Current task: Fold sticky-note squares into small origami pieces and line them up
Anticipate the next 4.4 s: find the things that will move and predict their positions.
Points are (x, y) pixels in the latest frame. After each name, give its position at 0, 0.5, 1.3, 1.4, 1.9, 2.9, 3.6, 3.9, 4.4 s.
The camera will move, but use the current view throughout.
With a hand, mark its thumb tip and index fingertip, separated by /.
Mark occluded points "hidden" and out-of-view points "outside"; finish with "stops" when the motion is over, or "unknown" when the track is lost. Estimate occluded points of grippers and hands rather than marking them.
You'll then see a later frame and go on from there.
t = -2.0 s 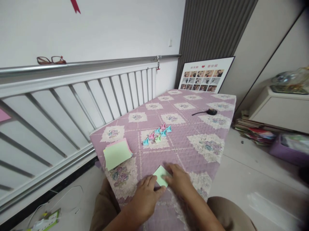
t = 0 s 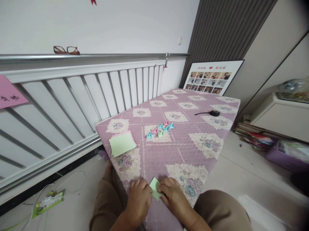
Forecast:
left hand: (150, 191)/(151, 194) (148, 188)/(148, 193) (148, 185)/(147, 189) (148, 185)/(147, 189) (148, 185)/(148, 188) (158, 189)/(160, 188) (149, 187)/(155, 180) (148, 190)/(154, 183) (151, 200)/(155, 191)
right hand: (162, 192)/(159, 193) (162, 187)/(163, 191) (161, 184)/(165, 190) (161, 184)/(165, 190) (161, 184)/(165, 190) (166, 184)/(167, 186) (157, 195)/(153, 191) (157, 194)/(153, 192) (158, 193)/(152, 188)

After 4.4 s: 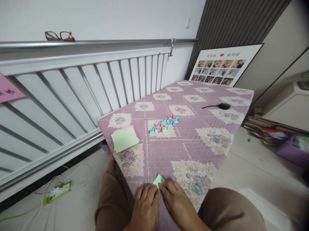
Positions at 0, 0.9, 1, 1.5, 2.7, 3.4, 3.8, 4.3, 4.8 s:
light green folded sticky note: (159, 181) (157, 180) (156, 181) (156, 184) (157, 180) (161, 187) (160, 183) (157, 188) (154, 188)
left hand: (156, 198)/(160, 189) (157, 199)/(159, 188) (155, 201)/(157, 188) (151, 191)/(153, 187) (155, 185)/(157, 178) (151, 190)/(155, 190) (156, 196)/(159, 187) (148, 185)/(154, 183) (145, 184)/(151, 182)
right hand: (164, 191)/(156, 186) (162, 184)/(159, 187) (161, 185)/(158, 186) (165, 188)/(159, 187) (160, 186)/(157, 184) (161, 186)/(162, 191) (161, 186)/(163, 190) (160, 186)/(161, 190) (161, 194)/(153, 192)

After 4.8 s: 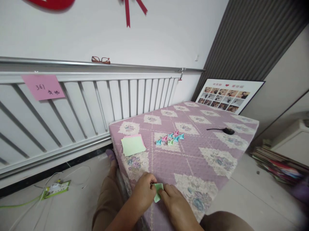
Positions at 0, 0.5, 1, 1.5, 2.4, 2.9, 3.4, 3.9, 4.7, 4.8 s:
light green folded sticky note: (158, 191) (160, 190) (160, 194) (160, 190) (160, 188) (163, 194) (163, 190) (161, 192) (165, 197) (166, 196)
left hand: (150, 187)/(156, 185) (156, 191)/(160, 184) (157, 197)/(156, 198) (157, 194)/(157, 180) (162, 191)/(163, 196) (161, 200)/(162, 204) (158, 197)/(155, 204) (157, 199)/(156, 201) (160, 195)/(163, 191) (161, 195)/(164, 191)
right hand: (164, 198)/(157, 195) (161, 195)/(160, 202) (162, 191)/(166, 202) (163, 190)/(168, 196) (165, 186)/(167, 193) (165, 183)/(166, 190) (167, 180)/(168, 191) (167, 183)/(168, 193) (170, 193)/(173, 196) (171, 193)/(173, 197)

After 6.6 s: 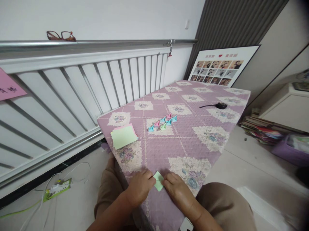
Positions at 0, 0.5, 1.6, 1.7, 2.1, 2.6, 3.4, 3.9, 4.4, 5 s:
left hand: (153, 182)/(152, 184) (154, 189)/(157, 185) (150, 188)/(156, 182) (152, 183)/(154, 179) (153, 182)/(153, 176) (152, 183)/(155, 179) (152, 185)/(152, 188) (148, 187)/(150, 190) (149, 184)/(149, 187) (149, 182)/(149, 185)
right hand: (163, 184)/(162, 188) (163, 186)/(160, 185) (166, 178)/(165, 169) (166, 178)/(165, 169) (169, 179)/(165, 171) (165, 183)/(161, 176) (159, 185)/(160, 189) (161, 189)/(163, 191) (162, 184)/(163, 187) (161, 181)/(163, 186)

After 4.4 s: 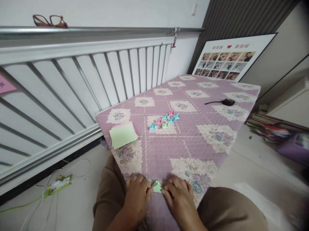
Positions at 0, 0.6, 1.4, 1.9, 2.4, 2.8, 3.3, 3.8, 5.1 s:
left hand: (150, 187)/(149, 191) (150, 185)/(149, 188) (154, 186)/(160, 186) (153, 185)/(161, 185) (151, 188)/(159, 187) (152, 188)/(158, 186) (151, 194)/(155, 184) (149, 193)/(152, 188) (152, 183)/(156, 183)
right hand: (164, 188)/(165, 192) (163, 185)/(165, 190) (163, 186)/(167, 192) (164, 187)/(164, 189) (158, 196)/(153, 188) (167, 199)/(161, 190) (167, 201)/(162, 190) (163, 190)/(163, 192) (161, 185)/(160, 188)

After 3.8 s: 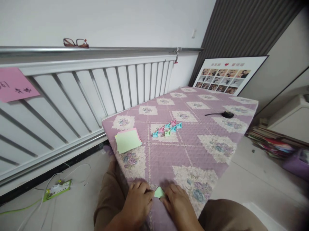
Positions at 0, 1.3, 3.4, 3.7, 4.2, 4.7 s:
light green folded sticky note: (159, 192) (159, 188) (164, 184) (162, 184) (159, 186) (158, 190)
left hand: (152, 199)/(155, 195) (154, 189)/(158, 189) (158, 192)/(164, 183) (158, 193)/(163, 181) (154, 190)/(160, 188) (154, 189)/(161, 191)
right hand: (165, 197)/(165, 198) (164, 191)/(163, 194) (163, 183)/(162, 186) (162, 183)/(162, 188) (162, 189)/(161, 189) (163, 195)/(156, 190)

